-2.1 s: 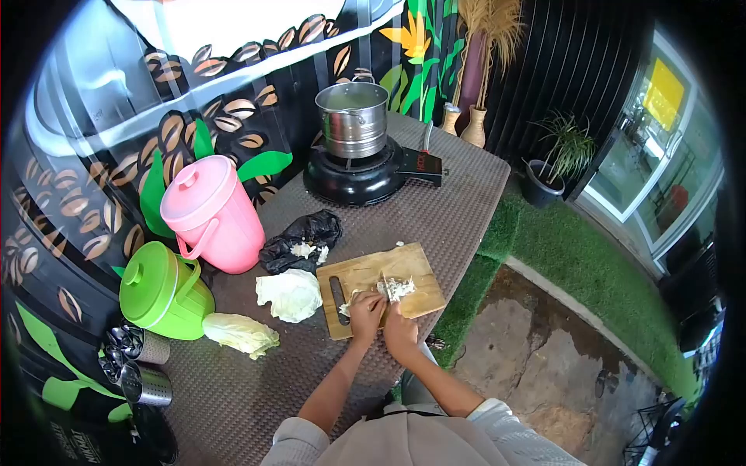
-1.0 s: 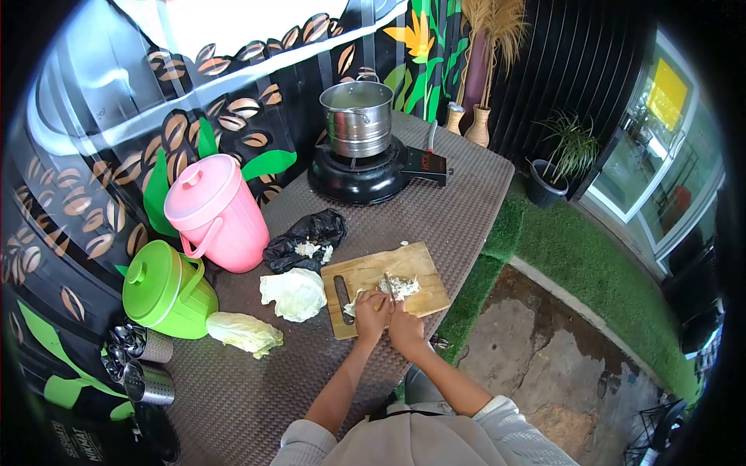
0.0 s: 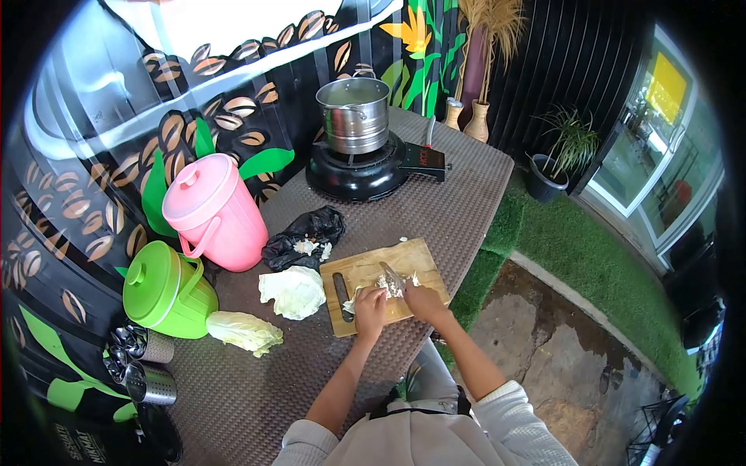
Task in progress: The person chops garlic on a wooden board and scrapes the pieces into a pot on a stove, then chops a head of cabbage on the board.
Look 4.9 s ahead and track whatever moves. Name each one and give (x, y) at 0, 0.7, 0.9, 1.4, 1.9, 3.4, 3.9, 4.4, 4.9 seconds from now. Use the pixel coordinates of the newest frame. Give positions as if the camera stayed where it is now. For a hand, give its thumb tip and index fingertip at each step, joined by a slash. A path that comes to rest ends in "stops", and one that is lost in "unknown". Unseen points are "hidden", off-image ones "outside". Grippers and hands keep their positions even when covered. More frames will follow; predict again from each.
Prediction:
right hand: (409, 296)/(412, 288) (398, 313)/(405, 306) (408, 293)/(414, 292) (417, 300)/(424, 298) (412, 289)/(415, 281) (402, 314)/(408, 307) (406, 298)/(410, 291) (414, 306)/(417, 300) (416, 289)/(420, 283)

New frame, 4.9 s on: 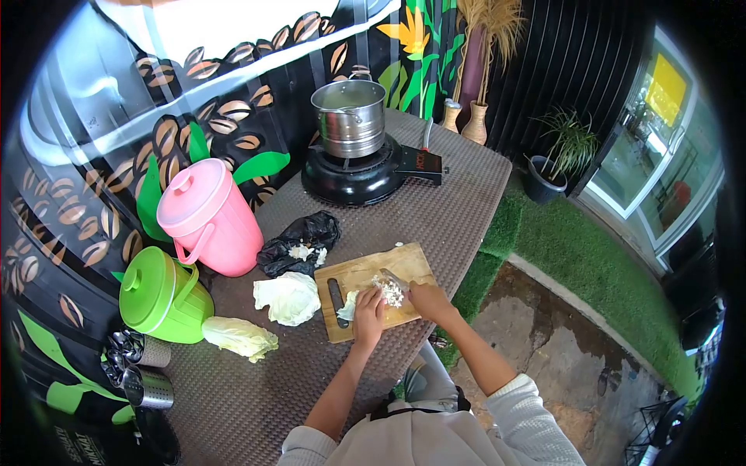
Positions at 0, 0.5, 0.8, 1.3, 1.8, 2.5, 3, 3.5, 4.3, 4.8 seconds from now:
kitchen knife with black handle: (402, 284) (399, 293) (402, 286) (402, 291) (403, 291) (387, 285) (385, 292) (385, 289) (382, 289) (389, 292)
left hand: (384, 301)/(381, 290) (384, 301)/(381, 291) (385, 302)/(384, 292) (385, 301)/(383, 293) (385, 302)/(384, 293) (372, 280)/(373, 274) (375, 284)/(376, 281) (375, 285)/(375, 284) (370, 288)/(373, 284) (369, 291)/(373, 286)
right hand: (411, 296)/(415, 289) (405, 310)/(407, 302) (409, 293)/(412, 290) (404, 314)/(411, 307) (407, 315)/(414, 303) (397, 300)/(402, 295) (394, 314)/(398, 308) (391, 307)/(396, 301) (392, 307)/(396, 302) (392, 299)/(396, 308)

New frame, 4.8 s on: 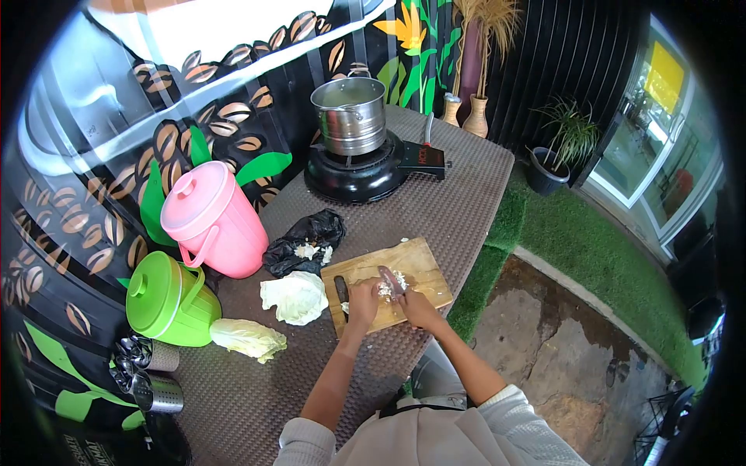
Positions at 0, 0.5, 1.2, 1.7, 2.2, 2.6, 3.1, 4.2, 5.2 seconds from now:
kitchen knife with black handle: (396, 288) (406, 298) (417, 303) (423, 301) (414, 297) (416, 297) (421, 303) (421, 304) (400, 301)
pale vegetable scrap: (345, 306) (345, 306) (345, 306) (345, 306) (345, 306) (345, 306) (345, 306) (345, 306) (305, 266)
left hand: (376, 288)/(380, 283) (403, 314)/(410, 298) (398, 291)/(396, 274) (396, 290)/(393, 286) (409, 304)/(415, 287) (420, 313)/(423, 294) (405, 298)/(407, 282) (392, 291)/(393, 289) (310, 275)/(306, 268)
right hand: (399, 295)/(403, 304) (417, 302)/(414, 316) (427, 310)/(424, 324) (428, 309)/(435, 310) (419, 313)/(430, 305) (419, 312)/(431, 305) (427, 318)/(438, 313) (427, 320)/(440, 316) (408, 318)/(419, 315)

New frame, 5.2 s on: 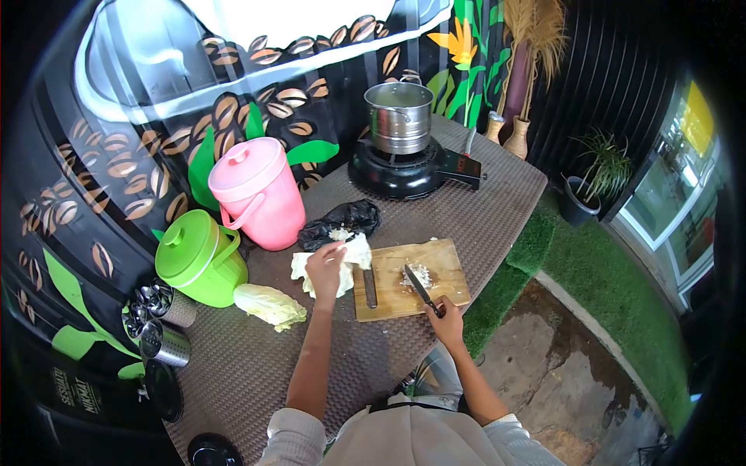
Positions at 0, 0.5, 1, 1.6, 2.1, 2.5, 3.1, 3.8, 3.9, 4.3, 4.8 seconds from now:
kitchen knife with black handle: (422, 291) (431, 284) (443, 280) (472, 262) (457, 124) (446, 78) (423, 86) (398, 74) (397, 81) (415, 79) (418, 80)
wooden cutting board: (410, 280) (410, 280) (410, 278) (424, 269) (390, 153) (348, 80) (366, 78) (380, 79) (380, 79) (373, 71) (376, 64)
pile of chopped garlic: (415, 278) (415, 278) (415, 278) (436, 267) (397, 146) (357, 71) (381, 76) (397, 76) (395, 83) hidden hidden
left hand: (344, 251)/(341, 244) (348, 268)/(348, 260) (371, 299)/(360, 278) (388, 283)/(379, 259) (348, 181)/(339, 161) (334, 86)/(322, 76) (371, 78)/(359, 67) (392, 77)/(381, 70) (393, 77)/(381, 69) (387, 72)/(369, 57) (391, 64)/(378, 52)
right hand: (426, 307)/(437, 307) (430, 301)/(442, 302) (446, 295)/(456, 293) (473, 277)/(480, 281) (470, 142)/(469, 146) (453, 92)/(456, 94) (432, 99)/(435, 101) (412, 94)/(411, 85) (409, 104)/(407, 93) (418, 98)/(416, 91) (420, 92)/(422, 87)

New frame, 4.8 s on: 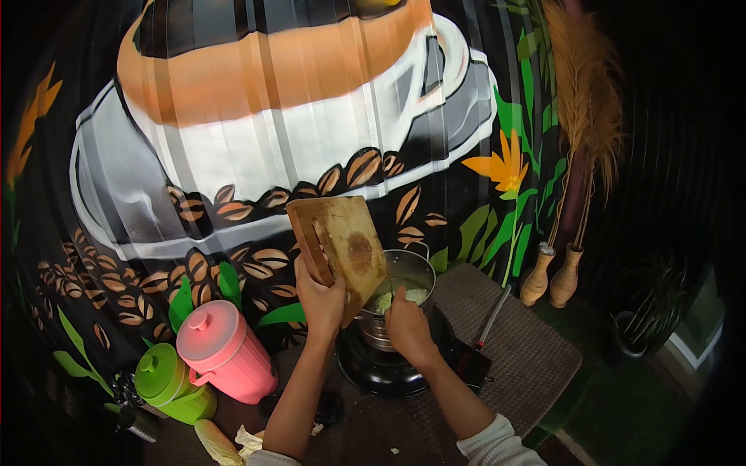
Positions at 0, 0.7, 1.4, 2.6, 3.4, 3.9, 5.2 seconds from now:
kitchen knife with black handle: (394, 287) (386, 284) (389, 265) (387, 294) (396, 303) (479, 351) outside
wooden cutting board: (340, 254) (339, 246) (340, 253) (334, 246) (347, 252) (365, 345) outside
left hand: (339, 275)/(324, 252) (341, 275)/(326, 251) (334, 284)/(321, 259) (331, 283)/(316, 259) (345, 297)/(331, 271) (299, 407)/(285, 379) outside
right hand: (390, 308)/(398, 296) (381, 304)/(386, 292) (385, 287)/(395, 274) (383, 306)/(394, 302) (384, 314)/(387, 296) (476, 349)/(453, 353) outside

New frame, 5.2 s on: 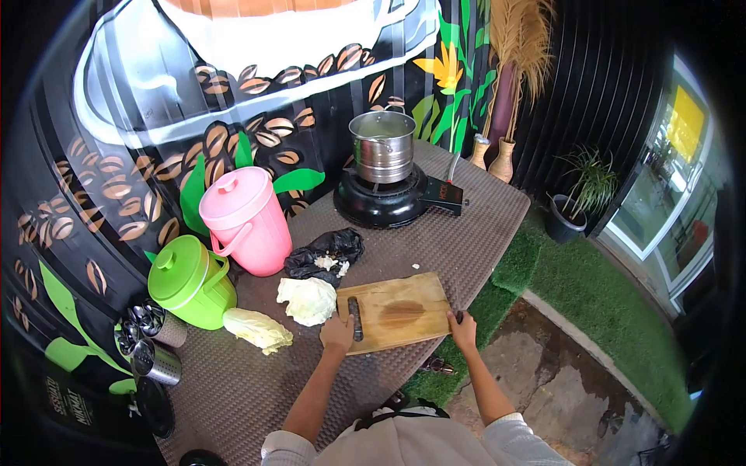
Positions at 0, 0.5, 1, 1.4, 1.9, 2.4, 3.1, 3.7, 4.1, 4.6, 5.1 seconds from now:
kitchen knife with black handle: (453, 304) (451, 309) (404, 320) (405, 325) (433, 326) (421, 333) (417, 323) (413, 320) (415, 324) (414, 315) (412, 315)
small piece of cabbage leaf: hidden hidden hidden (296, 294) (398, 320) (404, 317) stops
left hand: (353, 316)/(338, 321) (356, 330)/(345, 336) (313, 300)/(301, 289) (302, 290)/(301, 285) (391, 313)/(392, 311) (405, 322)/(406, 312) stops
right hand: (448, 312)/(458, 321) (447, 328)/(459, 327) (408, 338)/(417, 333) (405, 345)/(415, 342) (435, 344)/(439, 342) (421, 344)/(427, 340) (418, 337)/(425, 337) (416, 342)/(422, 337) (418, 348)/(425, 341) (416, 338)/(423, 330) (412, 336)/(419, 330)

